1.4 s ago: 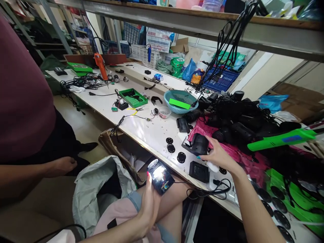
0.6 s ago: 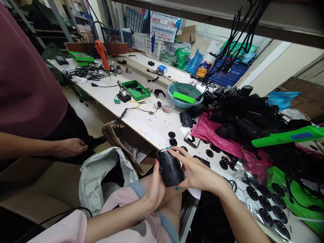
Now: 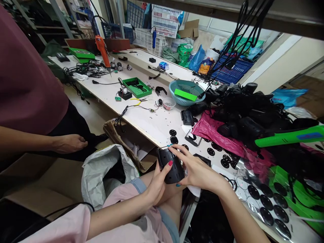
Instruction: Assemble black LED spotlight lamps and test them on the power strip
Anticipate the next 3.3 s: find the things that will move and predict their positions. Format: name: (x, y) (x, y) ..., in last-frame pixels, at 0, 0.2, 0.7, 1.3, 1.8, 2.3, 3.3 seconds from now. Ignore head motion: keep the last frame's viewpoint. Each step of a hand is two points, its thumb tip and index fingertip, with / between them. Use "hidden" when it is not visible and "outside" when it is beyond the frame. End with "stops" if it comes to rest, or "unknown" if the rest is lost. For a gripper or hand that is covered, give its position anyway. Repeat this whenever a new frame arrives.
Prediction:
black LED spotlight lamp with cord: (170, 167) (169, 167) (168, 165) (173, 166) (168, 160) (172, 158) (171, 161)
white wiping cloth: (194, 191) (193, 192) (188, 192) (188, 180) (189, 198) (178, 204) (180, 206)
left hand: (169, 161)/(166, 151) (173, 164)/(166, 151) (173, 162)/(167, 150) (180, 170)/(173, 155) (170, 159)/(167, 152) (174, 162)/(168, 151) (179, 168)/(169, 153)
right hand: (182, 180)/(168, 148) (182, 180)/(168, 149) (176, 180)/(168, 148) (176, 161)/(178, 149) (183, 172)/(189, 158) (171, 174)/(184, 159) (171, 176)/(180, 161)

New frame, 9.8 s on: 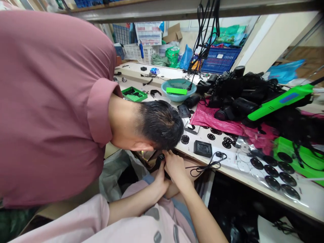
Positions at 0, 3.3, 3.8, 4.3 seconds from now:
black LED spotlight lamp with cord: (162, 164) hidden hidden (180, 156)
right hand: (168, 160)/(164, 153) (153, 142)/(153, 134) (140, 126)/(140, 113) (192, 156)/(188, 147)

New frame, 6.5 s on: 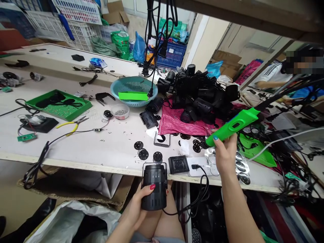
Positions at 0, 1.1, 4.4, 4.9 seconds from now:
black LED spotlight lamp with cord: (154, 186) (160, 177) hidden hidden
black curved lamp housing cover: (154, 187) (160, 178) hidden hidden
green electric screwdriver: (233, 126) (244, 98) stops
left hand: (154, 185)/(160, 180) (158, 175)/(167, 176) unknown
right hand: (214, 137)/(223, 126) (196, 166)/(194, 165) (126, 92)/(128, 93) (156, 93)/(157, 93)

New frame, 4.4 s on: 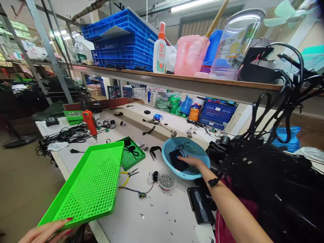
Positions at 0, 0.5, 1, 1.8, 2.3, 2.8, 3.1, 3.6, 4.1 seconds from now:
black power cord with lamp module: hidden hidden hidden (323, 89) outside outside outside outside hidden
right hand: (182, 153)/(183, 154) (226, 177)/(225, 173) outside (306, 119)/(298, 110) outside outside outside unknown

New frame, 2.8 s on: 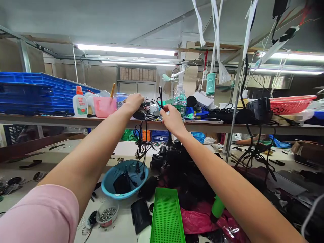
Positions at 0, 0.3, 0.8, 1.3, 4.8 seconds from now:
black power cord with lamp module: (156, 106) (157, 105) (160, 100) (131, 154) hidden
left hand: (140, 106)/(141, 104) (142, 105)/(142, 104) (146, 100)/(147, 100) (103, 153)/(116, 156) unknown
right hand: (161, 110)/(160, 111) (163, 111)/(162, 111) (166, 106)/(165, 105) (151, 199)/(154, 185) unknown

